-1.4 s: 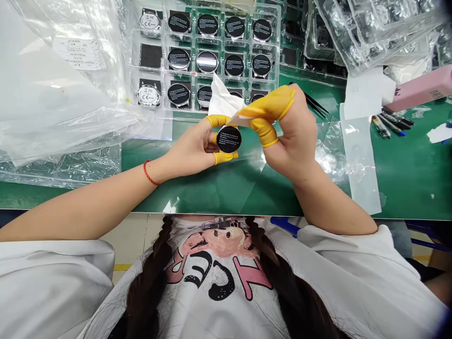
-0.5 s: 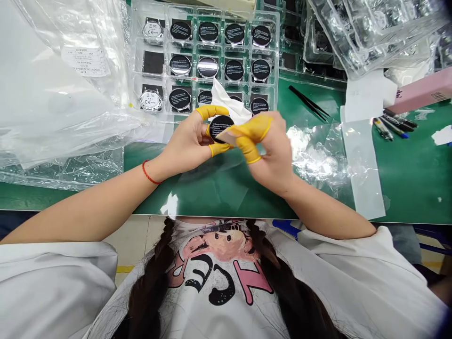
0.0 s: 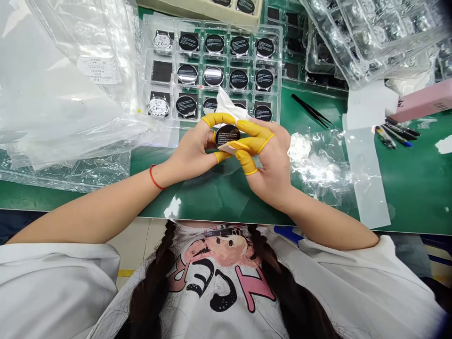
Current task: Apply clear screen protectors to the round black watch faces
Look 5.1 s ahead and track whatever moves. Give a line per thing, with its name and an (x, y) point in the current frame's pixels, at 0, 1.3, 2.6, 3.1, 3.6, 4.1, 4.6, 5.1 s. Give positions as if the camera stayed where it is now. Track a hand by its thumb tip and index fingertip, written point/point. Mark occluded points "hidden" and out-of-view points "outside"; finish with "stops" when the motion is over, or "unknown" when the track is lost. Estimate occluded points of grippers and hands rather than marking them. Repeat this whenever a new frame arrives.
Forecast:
round black watch face: (227, 137) (231, 146) hidden (162, 70) stops
round black watch face: (159, 106) (159, 106) (159, 106) (195, 83) (234, 142) (233, 146) (233, 142) (223, 137)
yellow and white scraper card: (230, 147) (241, 128) (254, 151) stops
white wiping cloth: (230, 105) (230, 105) (230, 105) (230, 105) (230, 105) (230, 105) (230, 105) (207, 144)
left hand: (241, 158)/(234, 124) (243, 167)/(237, 134) (224, 152)/(237, 143) (232, 144)/(232, 125) (243, 165)/(244, 123) (243, 166)/(240, 131) (246, 164)/(236, 129) (240, 162)/(229, 128)
right hand: (238, 151)/(230, 146) (250, 127)/(239, 122) (158, 92)/(150, 92) (187, 91)/(185, 96) (244, 146)/(236, 142) (239, 145)/(236, 149) (264, 112)/(263, 101) (227, 144)/(222, 148)

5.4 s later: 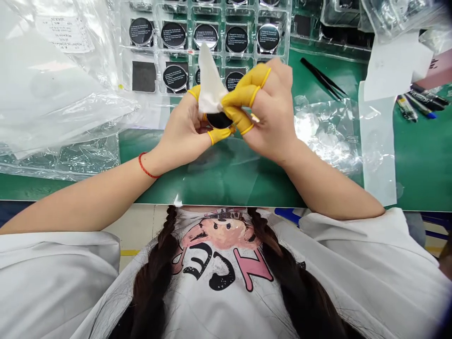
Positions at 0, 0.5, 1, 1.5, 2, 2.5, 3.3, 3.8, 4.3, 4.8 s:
round black watch face: (220, 113) (220, 111) (212, 97) (203, 89) (210, 101) (206, 96) (225, 116) stops
white wiping cloth: (210, 83) (194, 112) (234, 67) stops
nearly empty clear backing sheet: (222, 174) (222, 174) (222, 174) (226, 142) (226, 129) (222, 132) (232, 169) stops
left hand: (238, 133)/(225, 99) (236, 134)/(225, 96) (226, 129)/(211, 72) (219, 119)/(193, 58) (231, 117)/(218, 102) (227, 121)/(210, 83) (236, 138)/(231, 97) (239, 135)/(229, 97) stops
right hand: (219, 106)/(213, 113) (216, 119)/(210, 123) (256, 71)/(255, 76) (231, 111)/(233, 94) (231, 118)/(229, 105) (231, 118)/(241, 119) (224, 118)/(237, 110) (225, 105)/(235, 108) (226, 106)/(234, 107) (222, 101)/(234, 106)

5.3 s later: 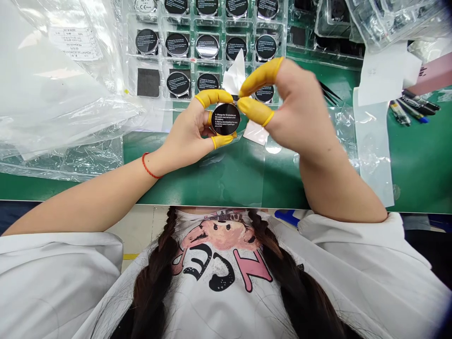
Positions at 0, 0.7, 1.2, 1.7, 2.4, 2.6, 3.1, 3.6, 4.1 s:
round black watch face: (226, 119) (230, 123) (225, 114) (226, 121) (228, 128) (229, 128) (225, 129) (230, 128) (224, 119)
yellow and white scraper card: (256, 133) (280, 115) (309, 108) (231, 126) (229, 142) (229, 138) (231, 119) (238, 124) (234, 130)
nearly empty clear backing sheet: (233, 169) (246, 173) stops
left hand: (237, 139)/(231, 102) (237, 143)/(232, 105) (237, 136)/(230, 99) (236, 146)/(230, 104) (233, 148)/(234, 108) (233, 146)/(233, 108) (236, 148)/(232, 110) (242, 149)/(236, 113) (240, 140)/(227, 102)
right hand: (246, 101)/(245, 95) (274, 123)/(278, 123) (299, 114)/(313, 106) (238, 126)/(233, 127) (240, 139)/(232, 147) (239, 135)/(228, 140) (242, 121)/(231, 128) (250, 118)/(236, 117) (251, 128)/(240, 123)

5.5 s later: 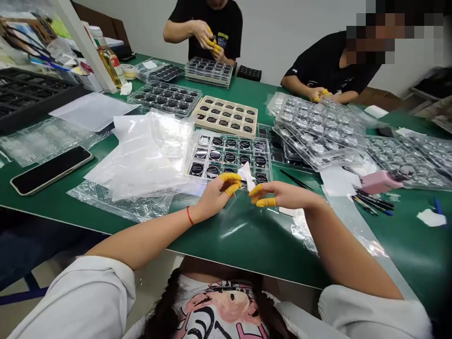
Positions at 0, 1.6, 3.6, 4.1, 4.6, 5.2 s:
round black watch face: (204, 141) (204, 141) (204, 141) (204, 141) (204, 141) (234, 155)
nearly empty clear backing sheet: (242, 221) outside hidden hidden hidden hidden
left hand: (239, 187)/(239, 179) (274, 245)/(272, 231) unknown
right hand: (254, 203)/(249, 197) outside unknown

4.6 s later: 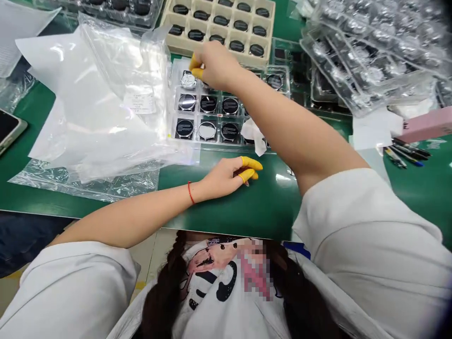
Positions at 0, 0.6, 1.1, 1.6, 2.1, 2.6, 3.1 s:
round black watch face: (189, 78) (235, 99) (250, 171) (244, 170) (243, 167) (237, 167) (238, 169)
white wiping cloth: (254, 134) (254, 134) (254, 134) (254, 134) (254, 134) (237, 168) (241, 157)
left hand: (253, 171)/(260, 171) (234, 127)/(249, 144) (265, 196)/(260, 153) (255, 192)/(256, 163) (252, 187)/(247, 158) (251, 183)/(248, 169) (259, 182)/(248, 159)
right hand: (203, 77)/(203, 78) (233, 109)/(235, 99) (254, 171)/(255, 164) (285, 169)/(281, 165) (278, 140)/(277, 131) (243, 174)/(238, 173) (244, 170)/(235, 166)

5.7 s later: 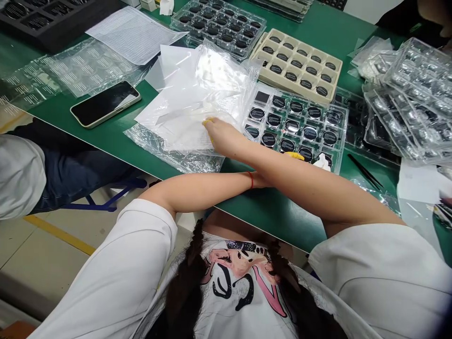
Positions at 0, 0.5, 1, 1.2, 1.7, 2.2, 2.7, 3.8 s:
round black watch face: hidden hidden (302, 162) (306, 154) (316, 162) (309, 157) (296, 124) (308, 158)
clear sheet of printed screen protectors: (185, 122) (193, 122) (318, 196) (315, 219) (325, 208) (327, 201) (367, 186) (319, 197)
right hand: (218, 134)/(206, 134) (212, 131)/(206, 135) (443, 205)/(434, 217) outside (368, 188)/(357, 187) (417, 174)/(365, 161) outside (338, 191)/(351, 161)

